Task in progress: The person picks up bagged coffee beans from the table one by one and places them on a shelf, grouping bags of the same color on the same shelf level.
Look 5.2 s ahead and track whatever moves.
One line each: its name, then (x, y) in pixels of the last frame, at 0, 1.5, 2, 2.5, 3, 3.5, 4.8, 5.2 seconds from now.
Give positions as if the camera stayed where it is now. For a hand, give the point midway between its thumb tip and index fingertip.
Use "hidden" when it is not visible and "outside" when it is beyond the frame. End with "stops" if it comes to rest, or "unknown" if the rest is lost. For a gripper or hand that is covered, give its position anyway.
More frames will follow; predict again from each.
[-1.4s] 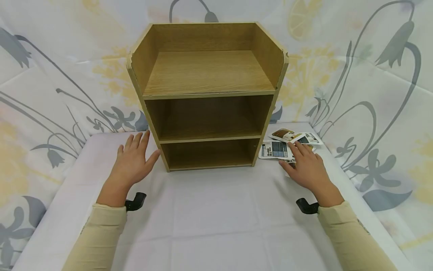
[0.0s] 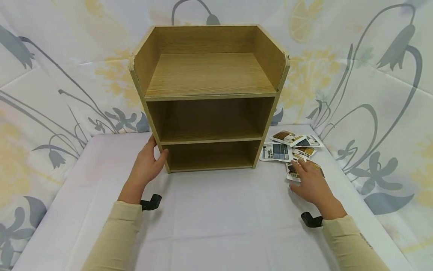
white and yellow coffee bag: (300, 170) (295, 166) (290, 163) (290, 154) (288, 147) (288, 139) (280, 109) (274, 97)
right hand: (292, 172) (291, 171) (289, 166) (293, 160) (296, 150) (298, 141) (292, 111) (284, 99)

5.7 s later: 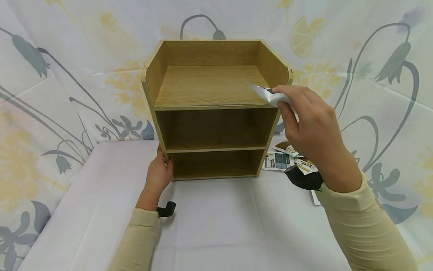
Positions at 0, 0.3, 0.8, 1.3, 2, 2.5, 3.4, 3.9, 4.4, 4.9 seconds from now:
white and yellow coffee bag: (270, 96) (264, 92) (253, 92) (247, 92) (242, 87) (239, 83) (240, 82) (246, 83) stops
right hand: (278, 97) (272, 94) (258, 96) (250, 97) (241, 91) (239, 88) (240, 86) (248, 92) (266, 105) (283, 120)

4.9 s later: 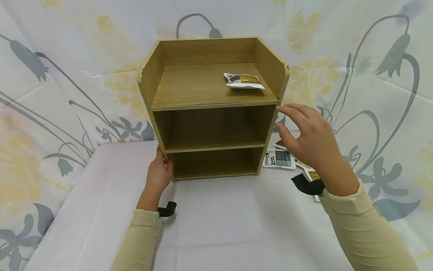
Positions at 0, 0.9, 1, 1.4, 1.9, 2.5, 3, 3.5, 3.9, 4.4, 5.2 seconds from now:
white and yellow coffee bag: (316, 181) (316, 181) (316, 181) (316, 181) (316, 181) (316, 181) (316, 181) (302, 180) (305, 181) (305, 181) (297, 172)
left hand: (170, 151) (170, 150) (170, 151) (170, 150) (172, 149) (172, 139) stops
right hand: (280, 117) (296, 143) (296, 145) (297, 154) (301, 165) (303, 174) (308, 180) (310, 188) (314, 190) (313, 189) (318, 178)

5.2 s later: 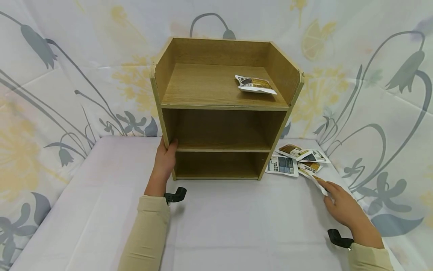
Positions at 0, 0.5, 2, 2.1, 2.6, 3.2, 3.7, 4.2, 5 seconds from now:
white and yellow coffee bag: (317, 183) (319, 180) (315, 165) (315, 165) (310, 158) (293, 150) (270, 143) (248, 141) (230, 129)
right hand: (322, 187) (329, 181) (324, 159) (322, 158) (315, 153) (295, 146) (275, 141) (257, 139) (247, 129)

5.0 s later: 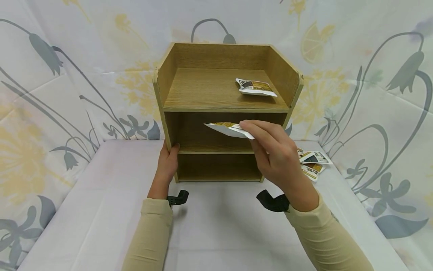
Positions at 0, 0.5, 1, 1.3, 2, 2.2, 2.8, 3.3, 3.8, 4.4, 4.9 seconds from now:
white and yellow coffee bag: (230, 129) (224, 120) (223, 109) (218, 106) (208, 103) (205, 101) (204, 96) (202, 90) stops
right hand: (248, 130) (242, 121) (238, 111) (231, 108) (212, 107) (209, 105) (202, 101) (197, 93) (196, 92) (196, 92) (205, 100)

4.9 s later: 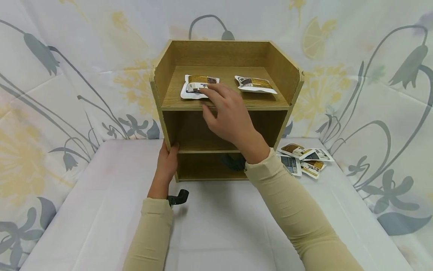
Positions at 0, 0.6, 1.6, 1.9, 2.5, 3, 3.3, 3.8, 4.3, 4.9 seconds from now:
right hand: (204, 98) (221, 109) (255, 122) (268, 124) (285, 127) (291, 133) (294, 135) (299, 142) (302, 147) (303, 151)

